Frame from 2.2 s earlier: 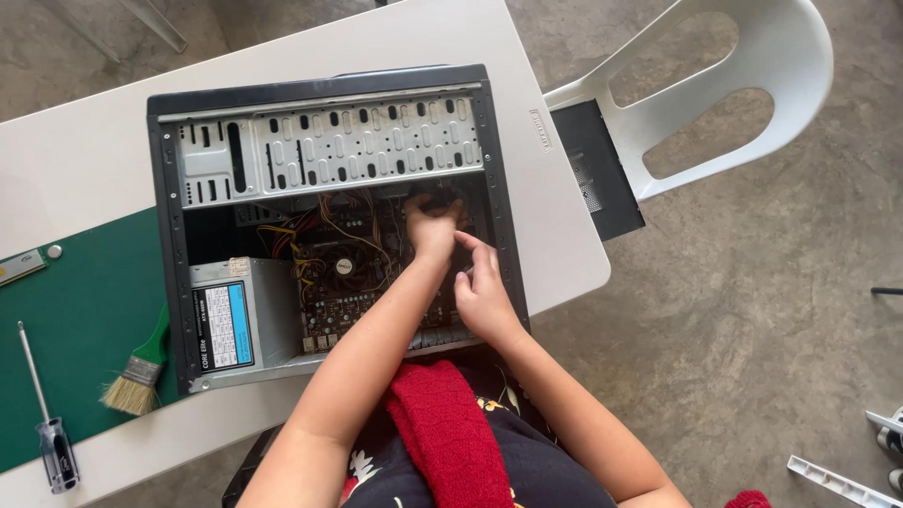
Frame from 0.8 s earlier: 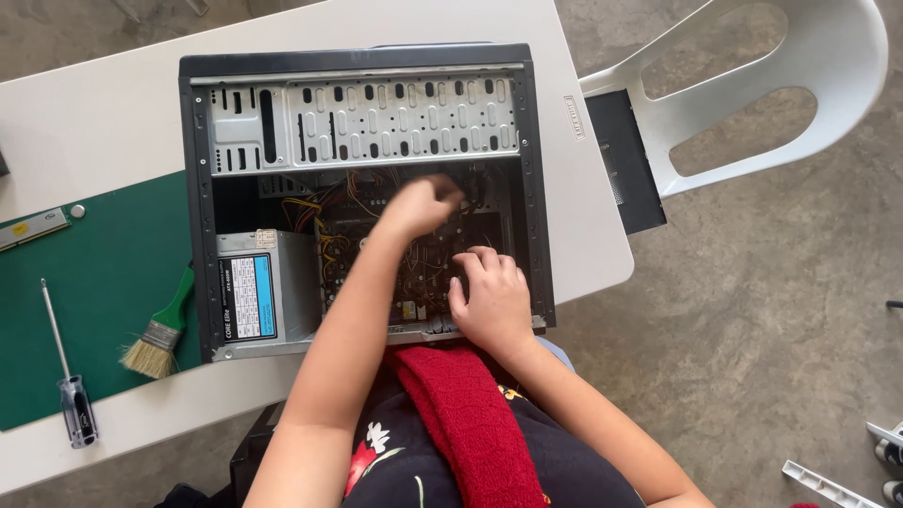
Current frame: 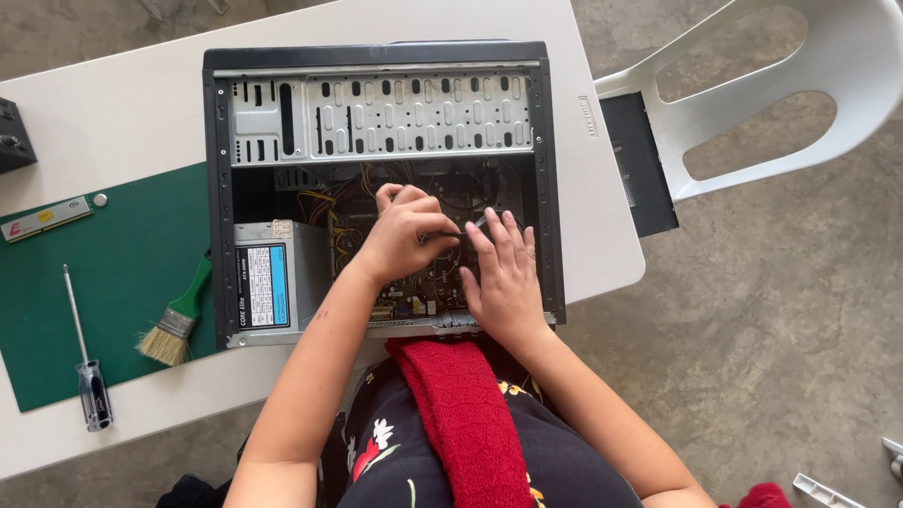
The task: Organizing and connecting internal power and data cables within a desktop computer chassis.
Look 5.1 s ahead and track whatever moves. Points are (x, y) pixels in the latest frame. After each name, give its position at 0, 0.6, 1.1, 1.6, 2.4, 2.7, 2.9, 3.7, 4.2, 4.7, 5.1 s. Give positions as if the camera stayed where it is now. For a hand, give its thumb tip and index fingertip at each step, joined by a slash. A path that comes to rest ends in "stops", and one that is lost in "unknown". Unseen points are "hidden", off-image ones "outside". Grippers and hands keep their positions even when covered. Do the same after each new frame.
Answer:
open black desktop computer case: (384, 195) (384, 195) (384, 195) (384, 195) (384, 195) (384, 195) (384, 195) (384, 195) (379, 190) (394, 198) (414, 166)
bundle of thin multicolored connector wires: (449, 237) (464, 208) (468, 210) (452, 212) (458, 224) (460, 224) (461, 226) (415, 215) stops
left hand: (460, 244)/(455, 234) (437, 224)/(448, 192) (454, 212)/(457, 198) (454, 185)/(452, 185) (464, 191)/(464, 186) (466, 197)/(468, 188) (465, 201)/(469, 188) (432, 248)/(428, 210) (315, 308)/(280, 279) (327, 312)/(308, 266) (315, 249)/(307, 196)
right hand: (467, 270)/(469, 226) (498, 233)/(499, 224) (499, 234)/(495, 215) (540, 223)/(539, 199) (534, 220)/(529, 199) (531, 218)/(525, 197) (529, 218)/(521, 198) (540, 213)/(558, 179) (530, 216)/(549, 182) (534, 214)/(554, 185) (559, 205)/(571, 188)

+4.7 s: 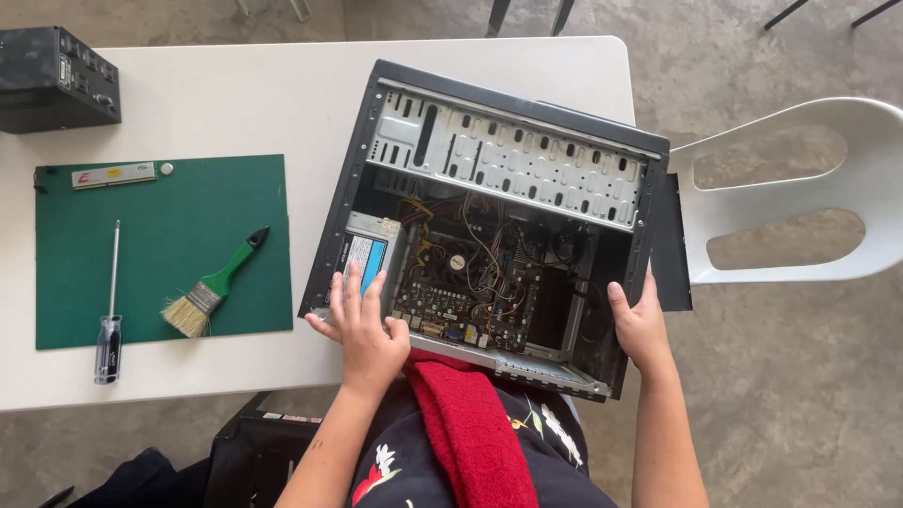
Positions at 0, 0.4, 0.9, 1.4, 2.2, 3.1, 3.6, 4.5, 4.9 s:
open black desktop computer case: (484, 230) (511, 204) (485, 192) (462, 192) (456, 230) (448, 232) stops
bundle of thin multicolored connector wires: (497, 261) (497, 261) (497, 261) (497, 261) (497, 261) (429, 264) (425, 265) (434, 280) (438, 287)
left hand: (386, 322)/(383, 273) (393, 259)/(402, 206) (347, 184)/(373, 141) (333, 200)/(291, 156) (347, 180)/(358, 155) (427, 261)/(430, 263) (422, 242)/(433, 246) (425, 271)/(430, 260) (434, 295)/(435, 291)
right hand: (614, 281)/(637, 257) (642, 278)/(654, 264) (552, 328)/(579, 320) (568, 336)/(571, 325) (520, 298)/(528, 260) (527, 291)/(528, 264) (437, 307)/(438, 302) (444, 299)/(443, 270) (446, 297)/(441, 277)

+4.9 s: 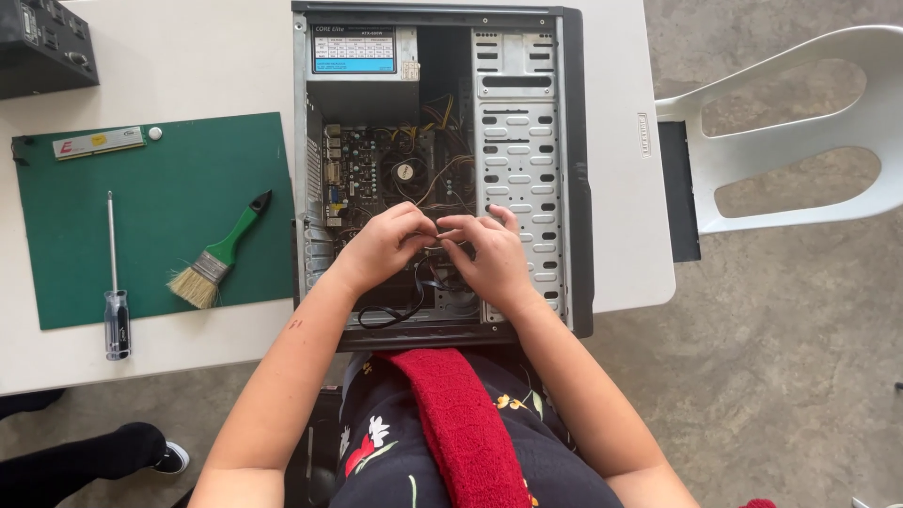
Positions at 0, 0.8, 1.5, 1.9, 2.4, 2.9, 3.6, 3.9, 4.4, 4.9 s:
bundle of thin multicolored connector wires: (437, 233) (424, 225) (430, 228) (429, 233) (432, 233) (433, 233) (438, 234) (440, 235) (447, 241) (416, 242)
left hand: (434, 240)/(434, 236) (409, 244)/(405, 238) (422, 253)/(423, 255) (418, 258)/(425, 265) (416, 259)/(424, 263) (413, 261)/(424, 263) (420, 257)/(424, 262) (425, 257)/(427, 260) (430, 257)/(432, 261) (366, 199)/(371, 193)
right hand: (446, 242)/(440, 221) (388, 319)/(416, 308) (439, 335)/(442, 314) stops

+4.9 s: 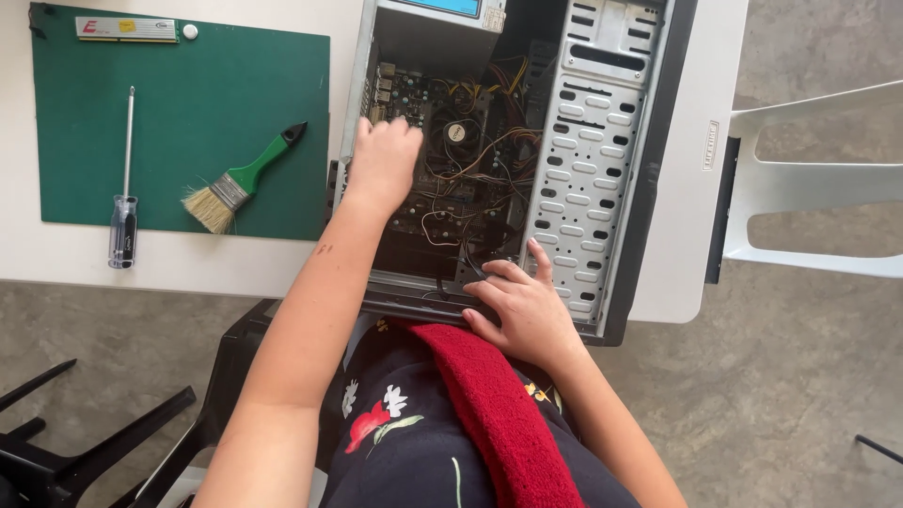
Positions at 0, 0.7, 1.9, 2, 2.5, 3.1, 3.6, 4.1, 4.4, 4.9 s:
bundle of thin multicolored connector wires: (451, 212) (448, 206) (448, 194) (449, 192) (467, 207) (472, 230) (469, 217) (464, 224) (479, 248) (483, 253)
left hand: (409, 155)/(416, 150) (442, 212)/(418, 200) (437, 182)/(434, 180) (437, 186)/(436, 177) (456, 219)/(465, 207) (465, 256)/(469, 237) (457, 188)/(454, 182) (437, 191)/(449, 180) (473, 272)/(475, 255) (475, 262)/(468, 254)
right hand: (467, 313)/(472, 293) (469, 312)/(472, 292) (469, 314)/(471, 294) (469, 313)/(471, 293) (479, 297)/(471, 267) (470, 271)/(476, 269) (470, 272)/(476, 271) (468, 271)/(475, 268) (466, 270)/(479, 272) (477, 272)/(480, 266)

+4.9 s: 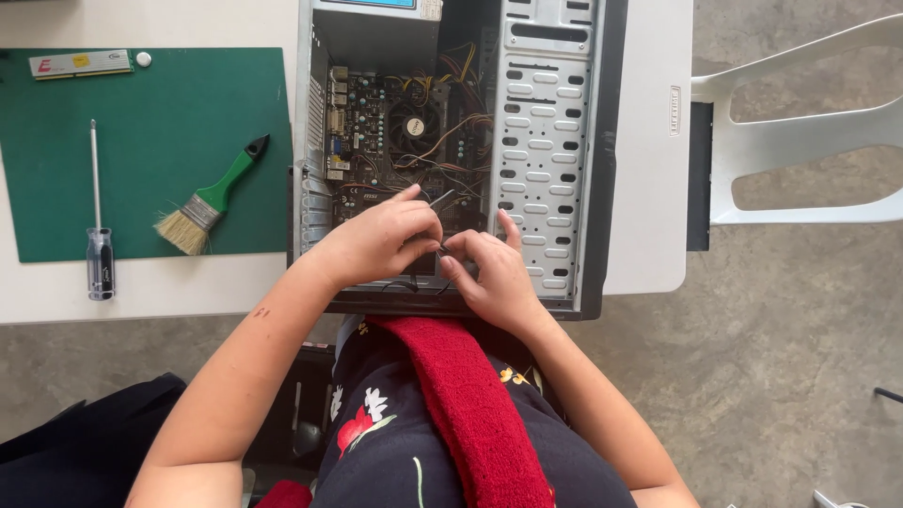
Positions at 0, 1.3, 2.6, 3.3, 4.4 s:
bundle of thin multicolored connector wires: (442, 237) (428, 214) (444, 191) (453, 192) (459, 194)
left hand: (441, 249)/(433, 242) (422, 225)/(418, 219) (437, 200)/(429, 214) (439, 206)/(439, 219) (442, 210)/(444, 218)
right hand: (444, 258)/(447, 253) (438, 272)/(431, 252) (432, 304)/(442, 281) stops

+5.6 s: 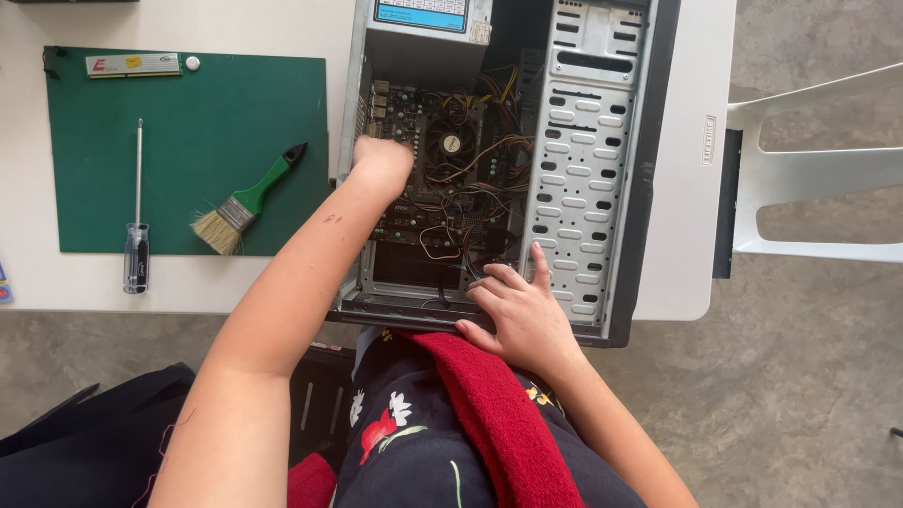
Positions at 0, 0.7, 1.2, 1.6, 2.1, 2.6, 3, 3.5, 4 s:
bundle of thin multicolored connector wires: (449, 219) (444, 206) (451, 196) (446, 195) (451, 161) (466, 206) (468, 211) (483, 217) (483, 226)
left hand: (396, 167)/(400, 164) (430, 193)/(409, 184) (434, 183)/(425, 186) (428, 183)/(418, 156) (423, 154)/(423, 144) (444, 221)/(441, 203) (448, 210)/(442, 202) (470, 201)/(468, 201) (471, 204)/(465, 186)
right hand: (461, 324)/(473, 300) (460, 323)/(474, 300) (463, 323)/(475, 300) (462, 324)/(474, 300) (463, 323)/(475, 300) (463, 323)/(474, 300) (463, 324)/(474, 299) (488, 281)/(488, 257) (488, 254)/(487, 255)

